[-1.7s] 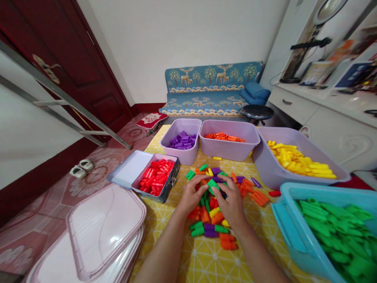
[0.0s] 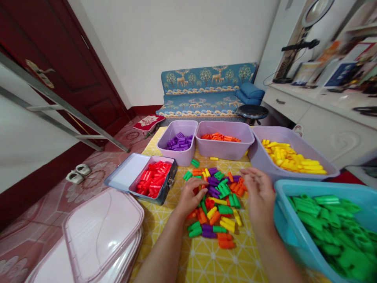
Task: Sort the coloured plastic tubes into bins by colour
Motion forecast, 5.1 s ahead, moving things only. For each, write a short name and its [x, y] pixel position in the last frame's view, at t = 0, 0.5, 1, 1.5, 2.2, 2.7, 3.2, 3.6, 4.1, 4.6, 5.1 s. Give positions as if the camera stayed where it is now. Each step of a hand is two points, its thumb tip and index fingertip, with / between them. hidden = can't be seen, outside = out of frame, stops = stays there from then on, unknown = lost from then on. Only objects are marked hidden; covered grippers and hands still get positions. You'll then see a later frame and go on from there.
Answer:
purple tube piece: hidden [208, 184] [204, 185] [189, 167] hidden hidden hidden hidden hidden hidden hidden
green tube piece: [223, 189] [218, 191] [217, 193] [216, 193] [221, 191] [221, 191] [220, 192] [222, 194] [215, 187] [310, 188] hidden
left hand: [207, 189]/[210, 185] [203, 193]/[210, 177] [204, 186]/[206, 181] [190, 172]/[187, 165] [202, 182]/[205, 173] [196, 186]/[196, 174] [197, 189]/[206, 176] [207, 184]/[206, 174] [211, 187]/[209, 180] [206, 185]/[206, 172] [205, 185]/[207, 176]
right hand: [249, 177]/[249, 169] [214, 193]/[212, 179] [212, 192]/[208, 182] [210, 191]/[208, 182] [220, 191]/[215, 185] [218, 190]/[215, 185] [217, 190]/[213, 185] [216, 189]/[218, 178] [215, 190]/[219, 188] [311, 197]/[289, 171] [212, 193]/[208, 186]

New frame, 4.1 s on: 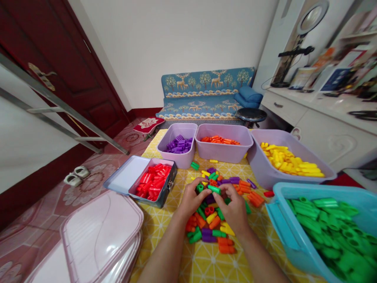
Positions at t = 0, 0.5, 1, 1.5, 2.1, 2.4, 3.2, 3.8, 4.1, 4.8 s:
green tube piece: [214, 189] [308, 191] hidden hidden hidden hidden hidden hidden hidden hidden
left hand: [210, 190]/[209, 183] [206, 188]/[205, 175] [205, 188]/[206, 178] [215, 194]/[211, 178] [212, 191]/[213, 183] [210, 190]/[213, 185] stops
right hand: [215, 193]/[219, 191] [309, 200]/[288, 174] [212, 196]/[208, 189] [219, 190]/[220, 191] [218, 188]/[220, 182] [221, 187]/[220, 181] [231, 184]/[239, 174] [238, 190]/[247, 181] [237, 189]/[250, 182] [234, 189]/[237, 181]

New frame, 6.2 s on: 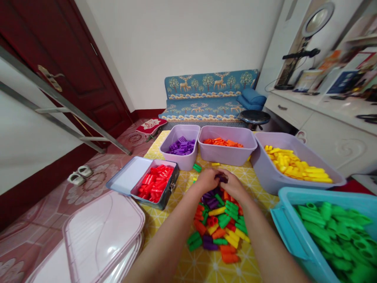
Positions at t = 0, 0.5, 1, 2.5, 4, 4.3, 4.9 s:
left hand: [217, 177]/[223, 175] [201, 176]/[205, 173] [206, 189]/[206, 178] [204, 192]/[208, 180] [209, 186]/[207, 175] [210, 188]/[208, 178] [207, 185]/[207, 180]
right hand: [221, 183]/[216, 170] [223, 188]/[220, 178] [222, 189]/[221, 176] [218, 195]/[212, 185] [211, 195]/[205, 183] [211, 194]/[208, 190] [216, 185]/[214, 187]

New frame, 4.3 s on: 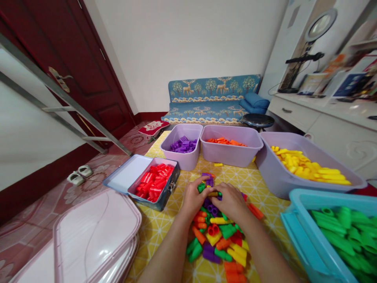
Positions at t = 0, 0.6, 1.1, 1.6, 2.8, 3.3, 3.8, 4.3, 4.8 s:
green tube piece: [201, 188] [199, 187] [200, 188] [198, 188] [207, 193] hidden hidden hidden hidden
yellow tube piece: [214, 193] [214, 187] [266, 159] hidden hidden hidden hidden hidden hidden
yellow tube piece: hidden [206, 185] [212, 189] [213, 189] [216, 190] [216, 192] [220, 189] [293, 163] hidden
left hand: [213, 189]/[211, 178] [209, 186]/[210, 180] [210, 186]/[211, 183] [209, 185]/[211, 183] [201, 200]/[213, 186] [209, 191]/[214, 187] [210, 190]/[214, 186] [210, 190]/[215, 187] [210, 191]/[213, 178]
right hand: [214, 196]/[210, 191] [219, 185]/[217, 189] [257, 169]/[252, 162] [210, 190]/[208, 183] [219, 192]/[214, 188] [220, 199]/[211, 184] [219, 192]/[218, 185] [280, 169]/[288, 164] [216, 187]/[215, 176]

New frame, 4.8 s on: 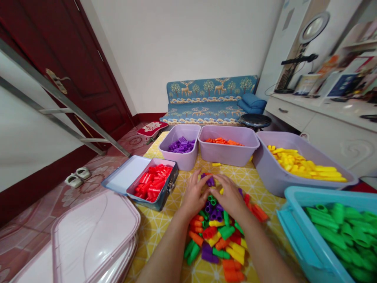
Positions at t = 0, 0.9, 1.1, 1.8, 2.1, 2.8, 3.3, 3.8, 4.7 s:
purple tube piece: [204, 178] [201, 186] [201, 180] [187, 145] hidden hidden hidden hidden hidden
purple tube piece: [211, 182] [219, 186] [217, 187] [216, 187] [215, 188] [214, 187] [213, 186] [213, 184] [212, 183]
left hand: [209, 190]/[212, 178] [202, 189]/[207, 181] [202, 182]/[206, 177] [196, 154]/[188, 143] [211, 186]/[212, 177] [211, 212]/[214, 189] [207, 195]/[211, 178] [205, 196]/[211, 180] [187, 153]/[184, 147]
right hand: [215, 186]/[214, 175] [216, 186]/[218, 180] [215, 189]/[214, 181] [213, 189]/[213, 181] [215, 191]/[212, 183] [218, 220]/[209, 190] [215, 191]/[211, 182] [218, 187]/[212, 181] [213, 186]/[210, 184]

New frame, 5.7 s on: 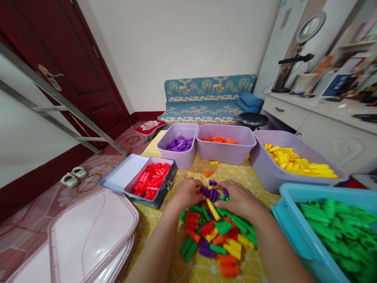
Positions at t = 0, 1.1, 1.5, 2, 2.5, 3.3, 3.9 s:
long yellow tube: [213, 209] [208, 179] [281, 139] hidden hidden hidden hidden
short yellow tube: hidden [202, 175] [205, 175] [210, 180] [219, 192] [206, 191] [202, 192]
purple tube piece: hidden hidden hidden hidden [205, 194] [200, 186] [198, 174]
left hand: [204, 197]/[204, 187] [208, 181]/[206, 170] [209, 180]/[205, 172] [209, 180]/[210, 179] [209, 208]/[212, 181] [199, 192]/[205, 184] [198, 178]/[200, 170]
right hand: [217, 203]/[216, 187] [210, 189]/[206, 182] [260, 161]/[260, 154] [211, 181]/[209, 174] [218, 198]/[218, 180] [211, 194]/[206, 184] [208, 193]/[206, 185]

